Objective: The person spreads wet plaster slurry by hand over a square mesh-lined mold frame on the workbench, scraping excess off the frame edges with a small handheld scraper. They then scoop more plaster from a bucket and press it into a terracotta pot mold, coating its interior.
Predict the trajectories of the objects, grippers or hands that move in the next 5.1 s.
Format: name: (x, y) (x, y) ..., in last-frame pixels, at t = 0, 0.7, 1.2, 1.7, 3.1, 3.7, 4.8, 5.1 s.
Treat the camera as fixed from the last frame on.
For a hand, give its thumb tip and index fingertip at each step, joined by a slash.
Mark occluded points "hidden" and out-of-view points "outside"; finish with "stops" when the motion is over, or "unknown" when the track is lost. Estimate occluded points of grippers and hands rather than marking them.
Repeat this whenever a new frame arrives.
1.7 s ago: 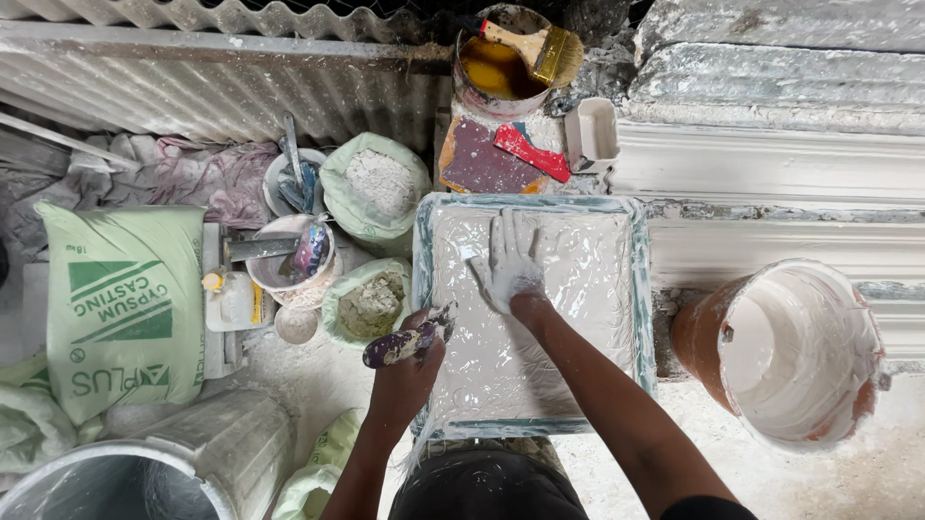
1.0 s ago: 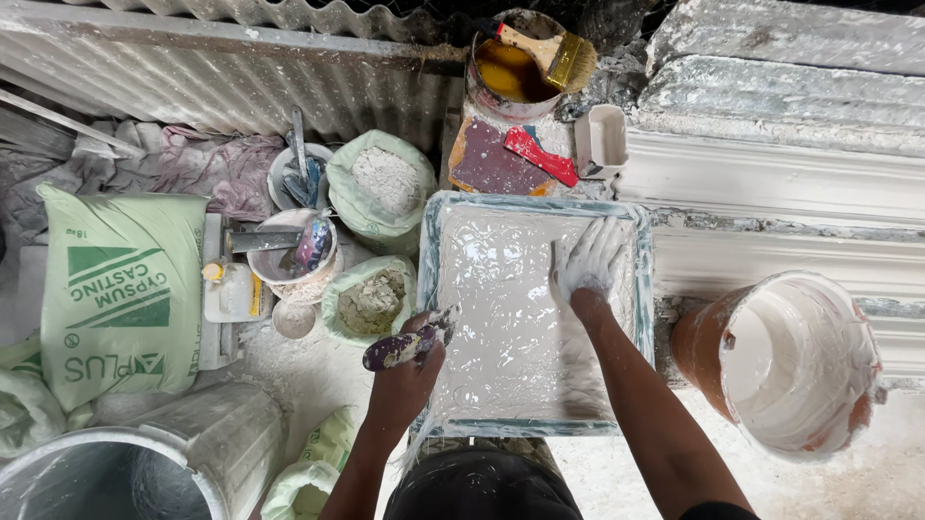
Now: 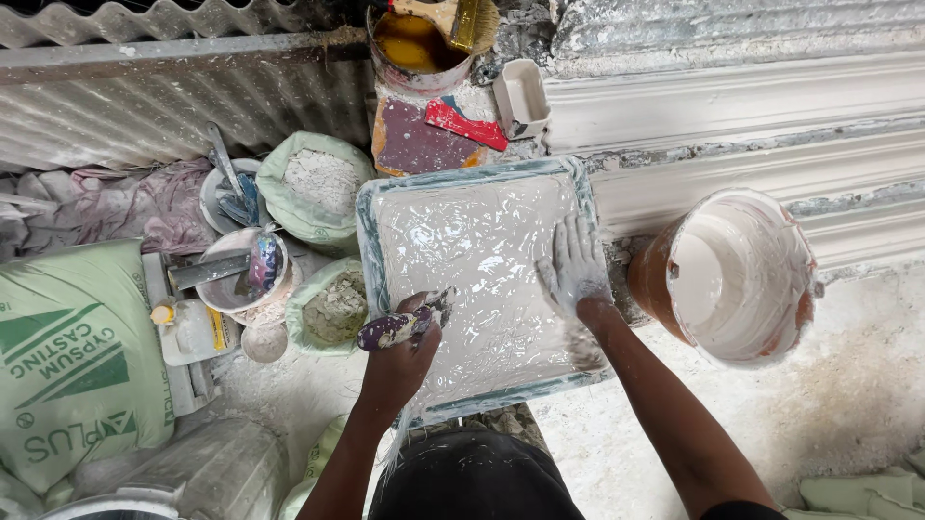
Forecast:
purple-handled scraper: (406, 325) (422, 322) (413, 331) (420, 337) (554, 358) (326, 404) (305, 427) (308, 430)
left hand: (435, 326)/(429, 298) (452, 329)/(446, 301) (445, 336)/(438, 306) (453, 340)/(442, 309) (579, 372)/(571, 375) (365, 389)/(352, 379) (340, 410)/(318, 391) (343, 413)/(325, 393)
right hand: (540, 261)/(564, 218) (585, 336)/(607, 295) (563, 226)/(547, 239) (615, 329)/(602, 291) (590, 341)/(580, 303) (497, 345)/(484, 296) (366, 356)/(347, 312) (378, 309)/(389, 257)

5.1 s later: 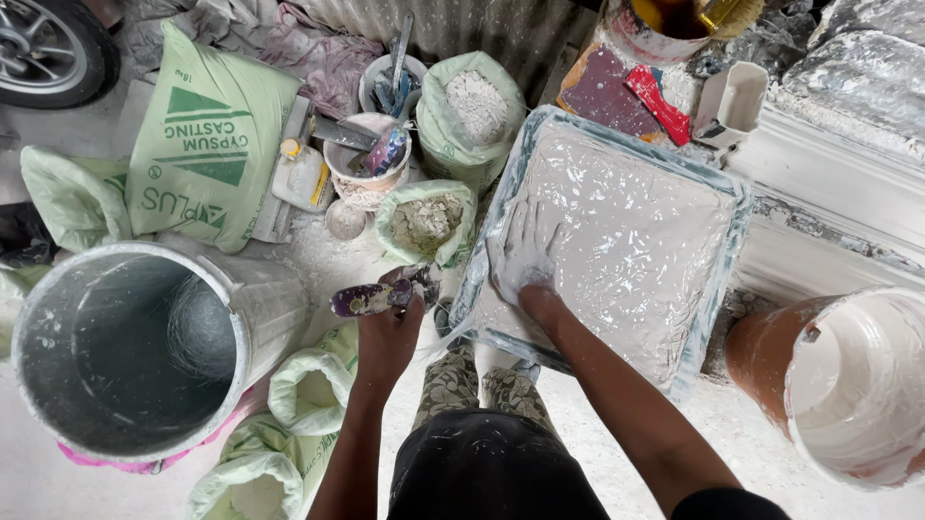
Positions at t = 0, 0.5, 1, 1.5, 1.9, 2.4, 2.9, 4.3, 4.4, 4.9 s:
purple-handled scraper: (384, 295) (387, 291) (389, 302) (391, 314) (390, 315) (462, 278) (456, 318) (611, 117) (625, 127) (635, 119)
left hand: (419, 299)/(412, 274) (422, 296)/(415, 267) (422, 305)/(415, 278) (427, 318)/(417, 289) (424, 315)/(413, 286) (466, 274)/(472, 253) (446, 311)/(470, 291) (613, 123)/(613, 119) (619, 121)/(630, 109) (568, 181)/(575, 147)
right hand: (486, 235)/(519, 197) (517, 176)/(538, 134) (500, 249)/(508, 205) (499, 322)/(476, 282) (500, 312)/(488, 269) (503, 327)/(479, 298) (507, 300)/(490, 272) (624, 329)/(627, 327) (621, 342)/(635, 328) (660, 368)/(657, 352)

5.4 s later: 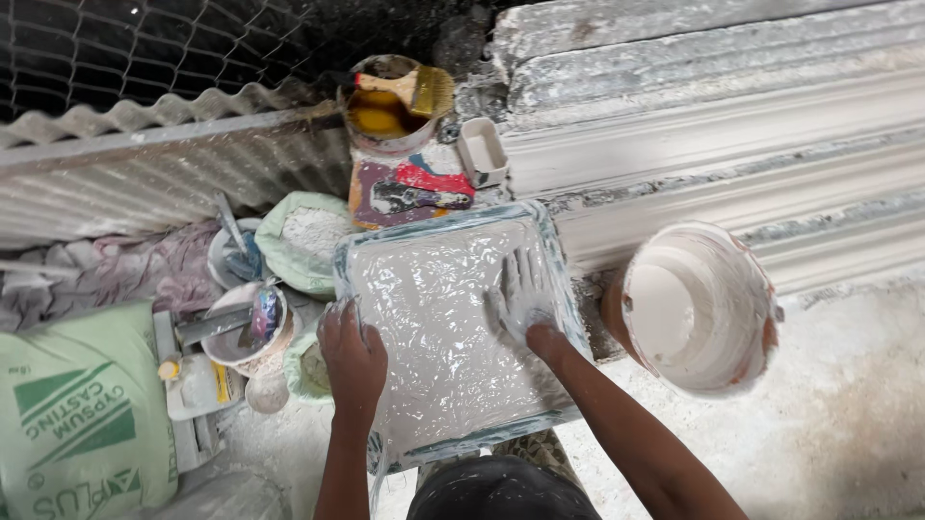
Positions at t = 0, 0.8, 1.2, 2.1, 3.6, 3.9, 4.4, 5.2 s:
left hand: (369, 330)/(353, 303) (354, 367)/(332, 343) (362, 366)/(337, 341) (375, 369)/(348, 343) (391, 360)/(370, 331) (397, 363)/(378, 333) stops
right hand: (490, 293)/(511, 254) (381, 309)/(382, 259) (418, 273)/(444, 230) (395, 301)/(410, 250) (469, 265)/(505, 232) (446, 247)/(487, 209) (487, 249)/(525, 218) (473, 270)/(507, 234)

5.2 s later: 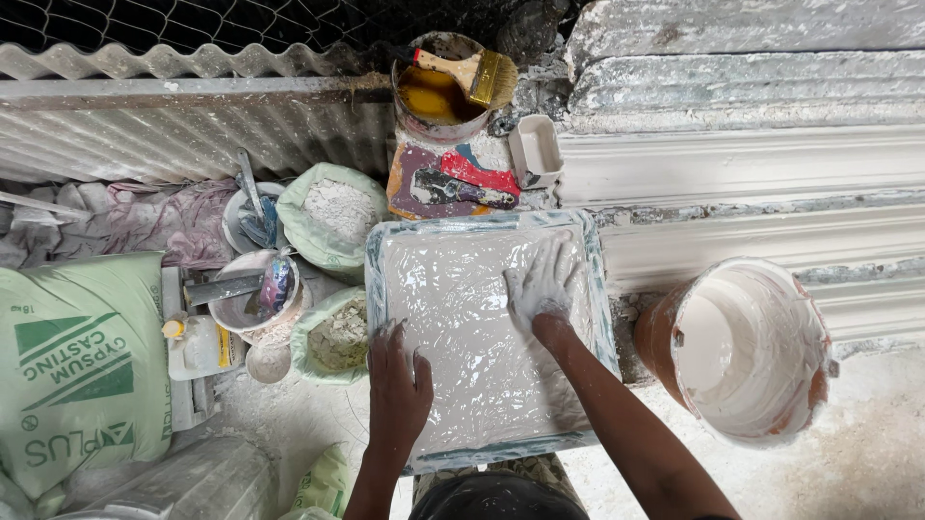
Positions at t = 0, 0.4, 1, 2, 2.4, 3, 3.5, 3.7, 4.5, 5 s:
left hand: (420, 357)/(402, 323) (417, 362)/(397, 329) (412, 367)/(389, 334) (449, 359)/(432, 320) (411, 365)/(388, 328) (647, 363)/(648, 322) (904, 465)/(918, 434) outside outside outside
right hand: (503, 271)/(543, 238) (448, 297)/(466, 250) (501, 388)/(511, 334) (524, 323)/(519, 337) (501, 289)/(494, 313) (687, 443)/(668, 439) (919, 502)/(886, 478) outside outside outside

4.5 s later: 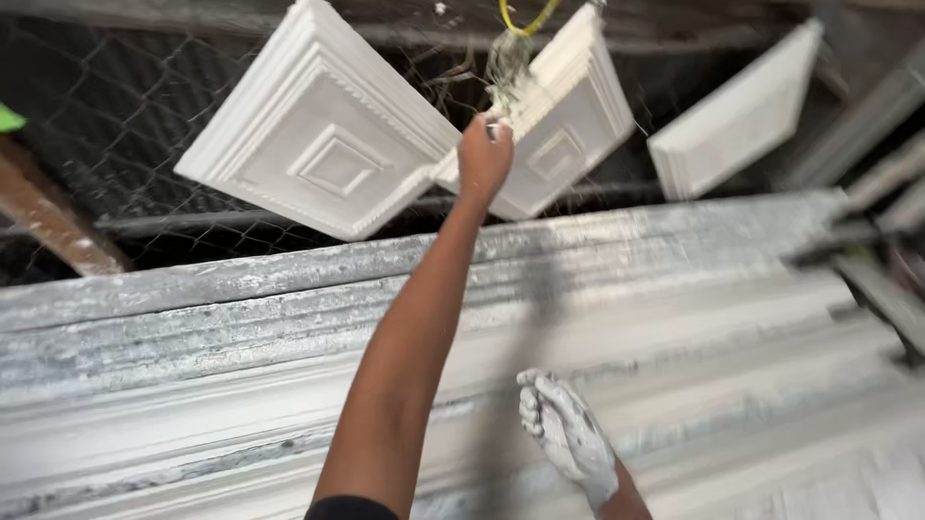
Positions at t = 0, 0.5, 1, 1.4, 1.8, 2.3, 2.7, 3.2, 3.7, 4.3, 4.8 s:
bent wire hook: hidden hidden outside (632, 123) outside outside outside outside outside outside outside
left hand: (506, 115)/(499, 110) (496, 95)/(486, 103) (526, 14)/(514, 25) (620, 154)/(611, 145) outside outside outside outside outside outside outside
right hand: (543, 386)/(525, 386) (561, 307)/(544, 312) (579, 318)/(564, 323) (618, 379)/(602, 380) outside outside outside outside outside outside outside

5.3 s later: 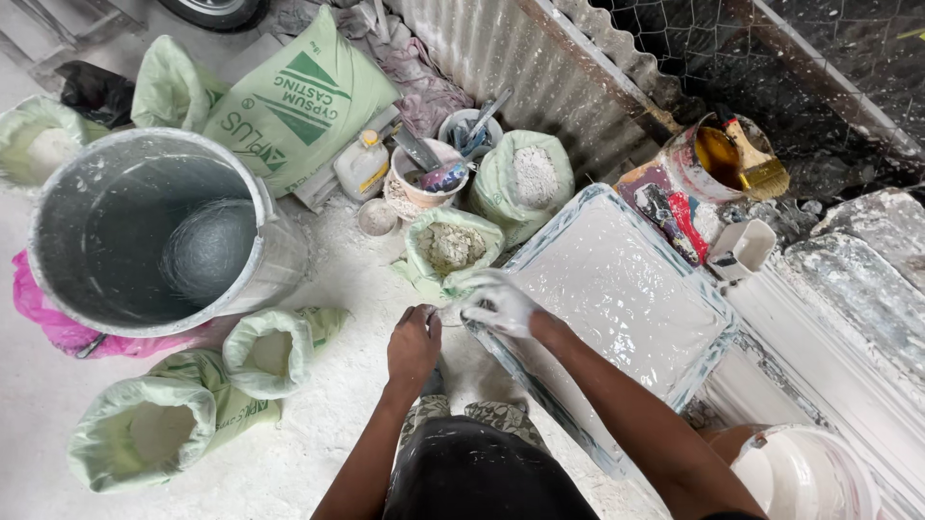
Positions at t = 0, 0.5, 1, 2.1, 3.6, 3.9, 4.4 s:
bent wire hook: (447, 312) (462, 320) (477, 314) hidden hidden hidden hidden
left hand: (436, 317)/(433, 312) (445, 322)/(443, 315) (458, 327)/(487, 316) (496, 324)/(506, 312) (463, 315)/(460, 297) (458, 312)/(450, 297) (453, 285)/(443, 288)
right hand: (466, 317)/(470, 313) (534, 299)/(519, 297) (555, 300)/(550, 297) (495, 327)/(499, 315) (508, 333)/(515, 304) (489, 322)/(492, 313) (490, 322)/(504, 316)

